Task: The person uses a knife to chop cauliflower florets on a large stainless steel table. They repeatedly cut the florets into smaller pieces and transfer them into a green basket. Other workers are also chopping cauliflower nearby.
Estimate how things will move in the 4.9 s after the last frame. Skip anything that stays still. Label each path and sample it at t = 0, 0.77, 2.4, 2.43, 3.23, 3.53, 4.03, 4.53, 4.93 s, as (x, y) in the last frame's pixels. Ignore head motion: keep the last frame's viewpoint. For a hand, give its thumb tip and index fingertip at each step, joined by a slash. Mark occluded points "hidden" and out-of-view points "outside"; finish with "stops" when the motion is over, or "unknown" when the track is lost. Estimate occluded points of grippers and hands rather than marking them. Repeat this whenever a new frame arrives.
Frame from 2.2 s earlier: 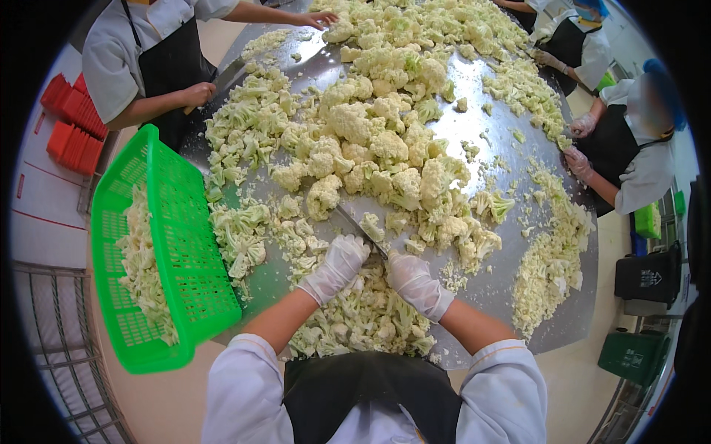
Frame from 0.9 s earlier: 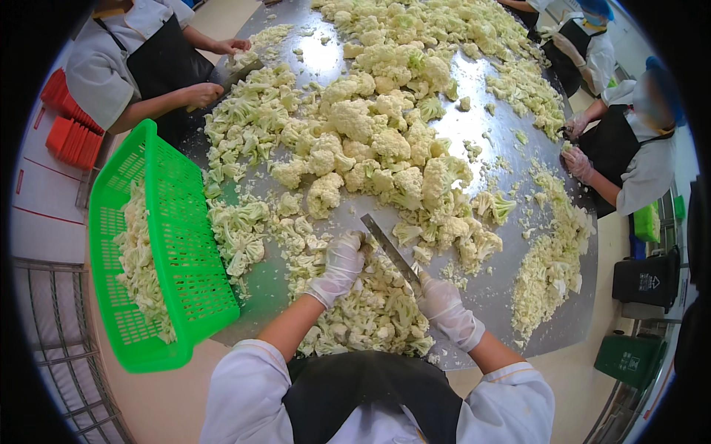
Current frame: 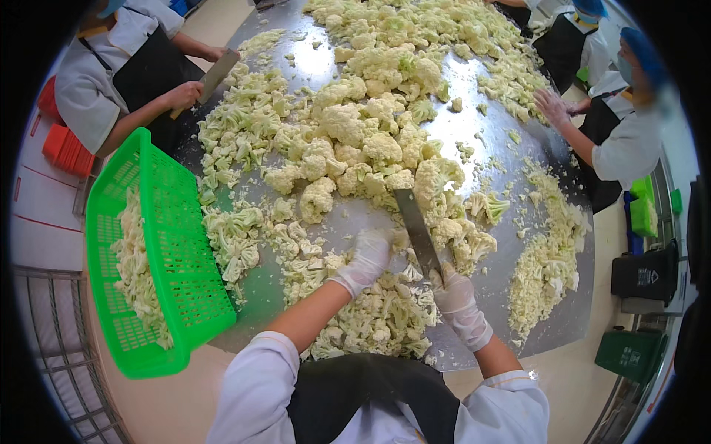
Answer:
steel cleaver knife: (422, 242) (362, 230) (361, 229) (358, 225) (368, 234) (365, 226) (364, 245) (366, 241) (353, 248)
large cauliflower floret: (317, 200) (317, 200) (345, 221) (345, 220) (342, 221) (334, 234) (335, 238) (336, 240) (339, 252)
left hand: (392, 247)/(392, 237) (362, 264)/(359, 260) (342, 243)/(339, 230) (343, 245)/(341, 231) (334, 233)/(338, 222) (333, 237)/(326, 223) (340, 244)/(335, 238) (329, 253)/(327, 239) (336, 259)/(340, 249)
right hand: (434, 271)/(437, 266) (388, 267)/(390, 260) (387, 262)/(393, 257) (381, 257)/(387, 252) (398, 264)/(405, 261) (378, 242)/(382, 237) (398, 275)/(396, 268) (394, 269)/(401, 266) (384, 272)/(387, 268)

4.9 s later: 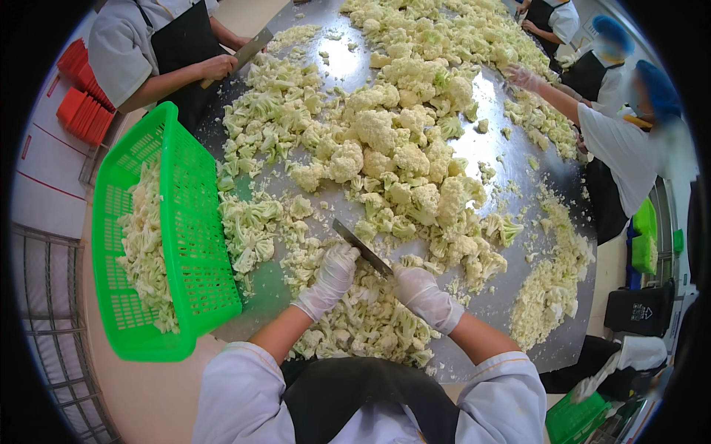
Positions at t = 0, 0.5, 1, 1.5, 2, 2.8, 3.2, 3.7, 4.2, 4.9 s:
steel cleaver knife: (369, 253) (437, 250) (412, 259) (403, 254) (404, 286) (390, 225) (402, 247) (399, 237) (483, 305) (483, 305)
cauliflower piece with stem: hidden (382, 218) (390, 239) (378, 242) (354, 230) hidden hidden hidden hidden hidden
heap of chopped cauliflower: (364, 322) (364, 322) (364, 322) (364, 322) (364, 322) (364, 322) (364, 322) (364, 322) (364, 322) (363, 276)
left hand: (350, 262)/(357, 253) (383, 233)/(381, 216) (380, 249)/(379, 241) (375, 253)/(372, 243) (361, 235)/(350, 236) (377, 235)/(374, 223) (378, 238)/(371, 229) (376, 251)/(368, 239) (317, 360)/(275, 317) (356, 286)/(332, 261)
right hand: (396, 280)/(400, 276) (449, 282)/(454, 277) (433, 290)/(432, 285) (421, 280)/(427, 275) (425, 307)/(431, 302) (407, 256)/(412, 256) (426, 280)/(429, 276) (420, 269)/(428, 268) (459, 350)/(485, 321) (369, 323)/(370, 282)

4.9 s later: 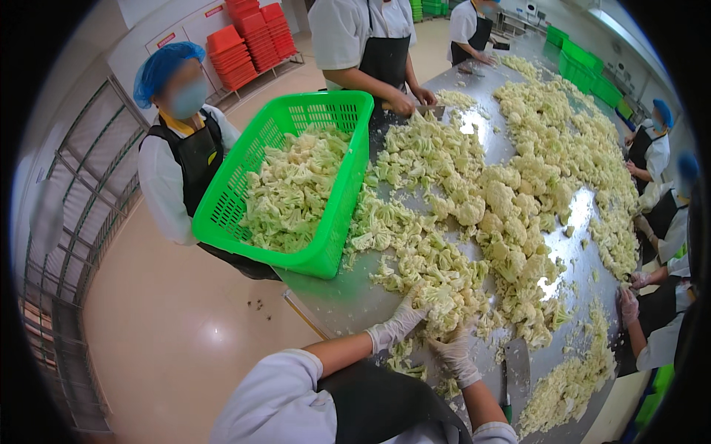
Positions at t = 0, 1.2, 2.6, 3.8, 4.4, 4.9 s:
heap of chopped cauliflower: (441, 302) (275, 206) hidden hidden hidden hidden
handful of chopped cauliflower stems: (380, 225) (380, 225) (385, 234) (274, 191) hidden hidden
small handful of cauliflower pieces: hidden hidden hidden (394, 227) (399, 252) (403, 261)
left hand: (435, 305)/(423, 280) (420, 299)/(417, 248) (382, 251)/(362, 226) (400, 255)/(394, 248) (403, 257)/(400, 251) (396, 251)/(396, 250)
right hand: (427, 340)/(444, 309) (451, 302)/(437, 256) (411, 277)/(405, 238) (397, 238)/(404, 217) (408, 277)/(414, 259) (413, 268)/(413, 253)

